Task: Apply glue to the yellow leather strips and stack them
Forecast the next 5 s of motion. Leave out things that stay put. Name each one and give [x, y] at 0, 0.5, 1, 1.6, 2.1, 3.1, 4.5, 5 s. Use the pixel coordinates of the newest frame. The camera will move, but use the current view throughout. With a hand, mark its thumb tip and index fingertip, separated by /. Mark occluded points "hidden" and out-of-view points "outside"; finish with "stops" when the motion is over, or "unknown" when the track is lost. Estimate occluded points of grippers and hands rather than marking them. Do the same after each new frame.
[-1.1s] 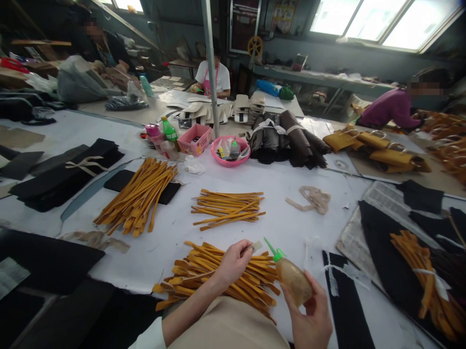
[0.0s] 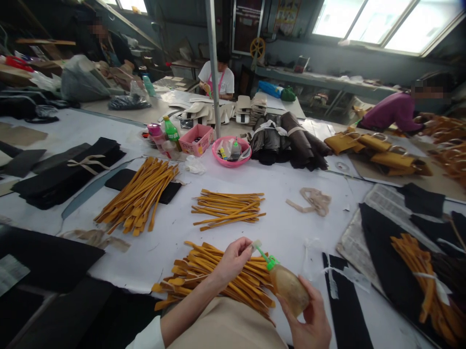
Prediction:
glue squeeze bottle with green nozzle: [288, 287] [289, 286] [296, 286] [295, 278] [325, 290] [317, 283] hidden hidden
yellow leather strip: [214, 270] [214, 271] [214, 270] [212, 270] [218, 236] [234, 227] stops
left hand: [256, 246]/[254, 253] [255, 245]/[253, 252] [254, 245]/[253, 252] [254, 245]/[253, 252] [263, 223]/[263, 228] [267, 259]/[265, 260] unknown
right hand: [283, 293]/[300, 277] [283, 294]/[299, 277] [287, 294]/[305, 278] [291, 283]/[306, 272] [326, 290]/[330, 287] [316, 283]/[321, 279] unknown

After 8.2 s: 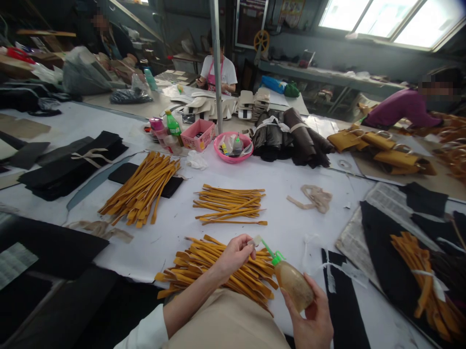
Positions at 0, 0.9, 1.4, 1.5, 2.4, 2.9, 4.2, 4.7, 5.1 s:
glue squeeze bottle with green nozzle: [292, 283] [296, 279] [286, 276] [294, 275] [283, 274] [291, 270] [322, 287] [313, 280] [316, 279]
yellow leather strip: [217, 268] [218, 266] [217, 266] [217, 266] [217, 266] [217, 266] [226, 213] stops
yellow leather strip: hidden hidden hidden hidden hidden hidden hidden [239, 250] [235, 241]
left hand: [257, 243]/[255, 248] [257, 242]/[253, 247] [256, 243]/[254, 248] [256, 243]/[253, 248] [253, 245]/[252, 248] [253, 243]/[251, 247] [268, 217]/[268, 210] [262, 260]/[263, 264] [269, 241]/[268, 248]
right hand: [286, 292]/[303, 277] [286, 285]/[306, 273] [282, 286]/[299, 269] [287, 283]/[306, 269] [281, 282]/[294, 265] [284, 276]/[302, 262] [322, 286]/[324, 281] [314, 280]/[316, 276] [316, 279]/[319, 274]

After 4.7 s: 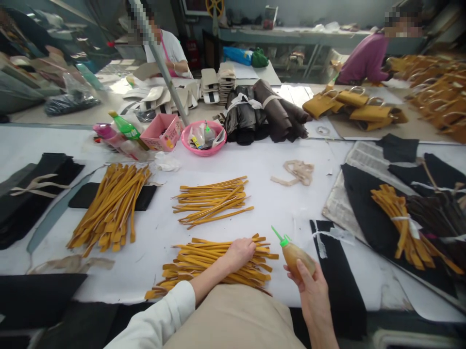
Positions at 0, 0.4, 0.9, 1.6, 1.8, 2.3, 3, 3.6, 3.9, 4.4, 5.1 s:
glue squeeze bottle with green nozzle: [297, 260] [299, 260] [289, 267] [280, 276] [278, 277] [271, 282] [264, 276] [262, 272] [264, 268] [271, 268] [265, 269]
yellow leather strip: [226, 245] [210, 244] [199, 242] [195, 246] [195, 245] [194, 245] stops
left hand: [251, 249]/[253, 252] [246, 235]/[247, 241] [239, 243]/[223, 256] [229, 249]/[222, 263] [229, 248]/[224, 262] [226, 250]/[225, 258] [224, 247]/[227, 252] [225, 246]/[228, 250] [227, 246]/[229, 249] [227, 245]/[229, 248] [225, 242]/[227, 246]
right hand: [297, 260]/[301, 254] [298, 261]/[303, 252] [287, 270]/[294, 255] [277, 283]/[288, 263] [274, 286]/[286, 264] [266, 291]/[283, 268] [258, 290]/[275, 267] [258, 285]/[274, 264] [259, 281]/[276, 260] [263, 277]/[283, 258] [259, 282]/[276, 262]

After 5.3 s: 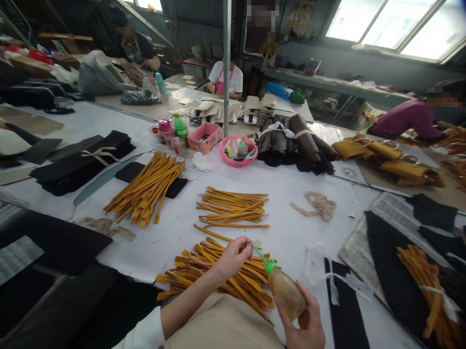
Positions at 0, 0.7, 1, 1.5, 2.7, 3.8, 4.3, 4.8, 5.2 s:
glue squeeze bottle with green nozzle: [285, 291] [284, 283] [286, 283] [292, 285] [311, 294] [311, 287] [309, 289] [306, 293] [303, 296]
yellow leather strip: [225, 238] [223, 237] [223, 237] [225, 238] [229, 238] [236, 233] stops
yellow leather strip: hidden hidden hidden hidden hidden [224, 238] [215, 265] [218, 267] [220, 266]
left hand: [255, 246]/[254, 251] [256, 245]/[254, 250] [256, 245]/[254, 250] [255, 245]/[254, 248] [251, 234]/[255, 233] [257, 245]/[258, 239] [263, 247]/[247, 255] [258, 246]/[249, 257] [256, 245]/[258, 254]
right hand: [280, 296]/[297, 282] [280, 291]/[296, 278] [281, 289]/[299, 276] [282, 288]/[301, 275] [316, 293]/[311, 284] [313, 286]/[310, 281] unknown

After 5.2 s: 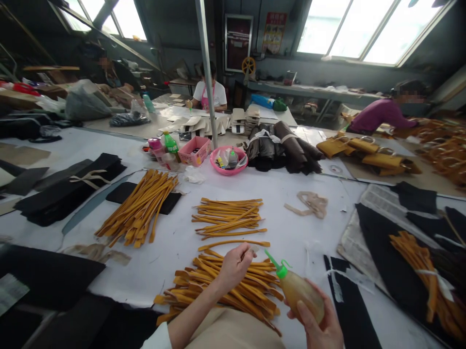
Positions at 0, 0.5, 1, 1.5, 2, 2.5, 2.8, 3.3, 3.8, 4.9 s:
glue squeeze bottle with green nozzle: [299, 294] [287, 285] [288, 281] [285, 284] [284, 273] [288, 280] [285, 281] [283, 279] [280, 282] [284, 280]
left hand: [251, 250]/[254, 259] [252, 250]/[250, 258] [251, 249]/[251, 255] [251, 249]/[250, 255] [250, 249]/[249, 254] [249, 247]/[248, 252] stops
right hand: [298, 300]/[308, 284] [281, 294]/[297, 276] [283, 291]/[298, 274] [279, 289]/[295, 272] [278, 283]/[294, 269] [281, 284]/[297, 272] [277, 290]/[293, 274] [278, 289]/[293, 274] [276, 287]/[293, 271] [279, 288]/[291, 270]

